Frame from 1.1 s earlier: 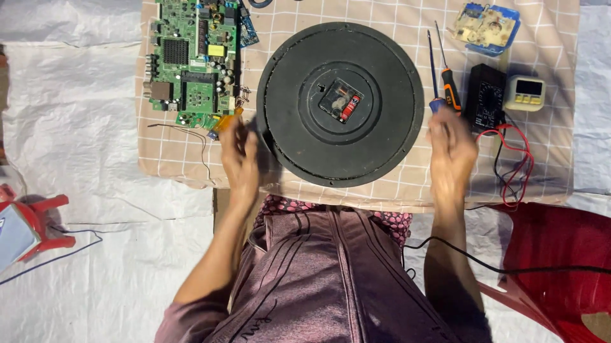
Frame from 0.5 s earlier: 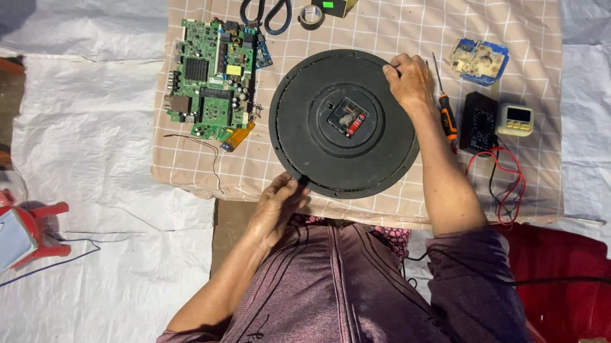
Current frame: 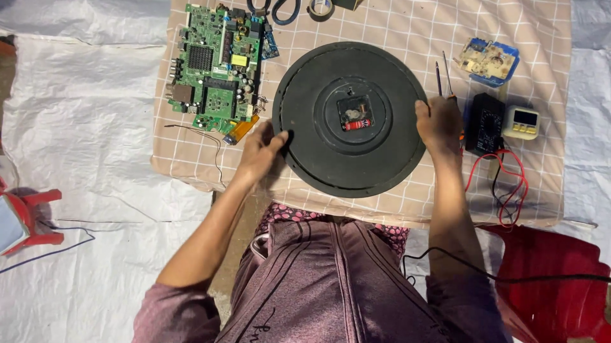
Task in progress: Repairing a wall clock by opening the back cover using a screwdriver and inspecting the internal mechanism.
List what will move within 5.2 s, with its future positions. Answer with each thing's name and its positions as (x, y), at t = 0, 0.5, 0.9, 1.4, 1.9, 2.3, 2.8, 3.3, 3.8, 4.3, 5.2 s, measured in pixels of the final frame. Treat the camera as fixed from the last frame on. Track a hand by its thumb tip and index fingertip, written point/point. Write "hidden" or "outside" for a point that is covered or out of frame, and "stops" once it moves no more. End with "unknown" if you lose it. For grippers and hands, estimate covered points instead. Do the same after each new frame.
round black wall clock: (349, 119) (367, 102) (367, 107) (368, 108) (367, 106) (362, 109) (366, 119) (367, 119) stops
blue and orange screwdriver: (440, 90) (440, 90) (440, 90) (467, 54) (451, 73) stops
left hand: (289, 140)/(285, 131) (301, 89)/(291, 74) (301, 93)/(293, 79) (303, 95)/(293, 80) (296, 125)/(284, 109) (291, 120)/(284, 106) (291, 113)/(290, 103) (294, 155)/(290, 131) (300, 153)/(291, 133) (364, 191)/(357, 191) (358, 191)/(356, 191)
right hand: (419, 101)/(428, 109) (439, 123)/(441, 126) (444, 145)/(459, 131) (449, 81)/(460, 70) (435, 79)/(446, 78) (432, 96)/(440, 103) (438, 126)/(441, 132) (440, 139)/(439, 144) (445, 140)/(436, 148) (444, 152)/(435, 157) (444, 167)/(433, 168)

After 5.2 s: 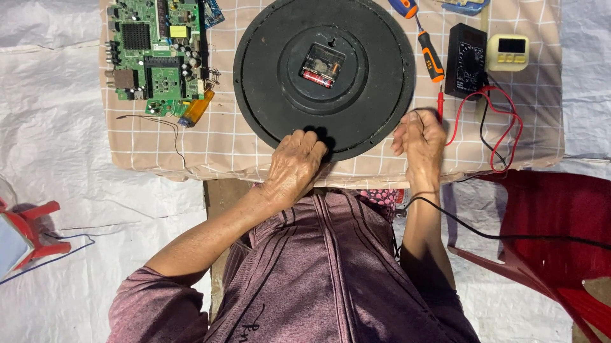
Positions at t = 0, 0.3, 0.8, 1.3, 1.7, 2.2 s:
left hand: (322, 156)/(318, 157) (320, 149)/(315, 157) (324, 160)/(314, 164) (236, 95)/(227, 78) (235, 71)/(232, 62) (234, 71)/(234, 63)
right hand: (415, 115)/(404, 119) (411, 113)/(403, 114) (403, 111)/(402, 113) stops

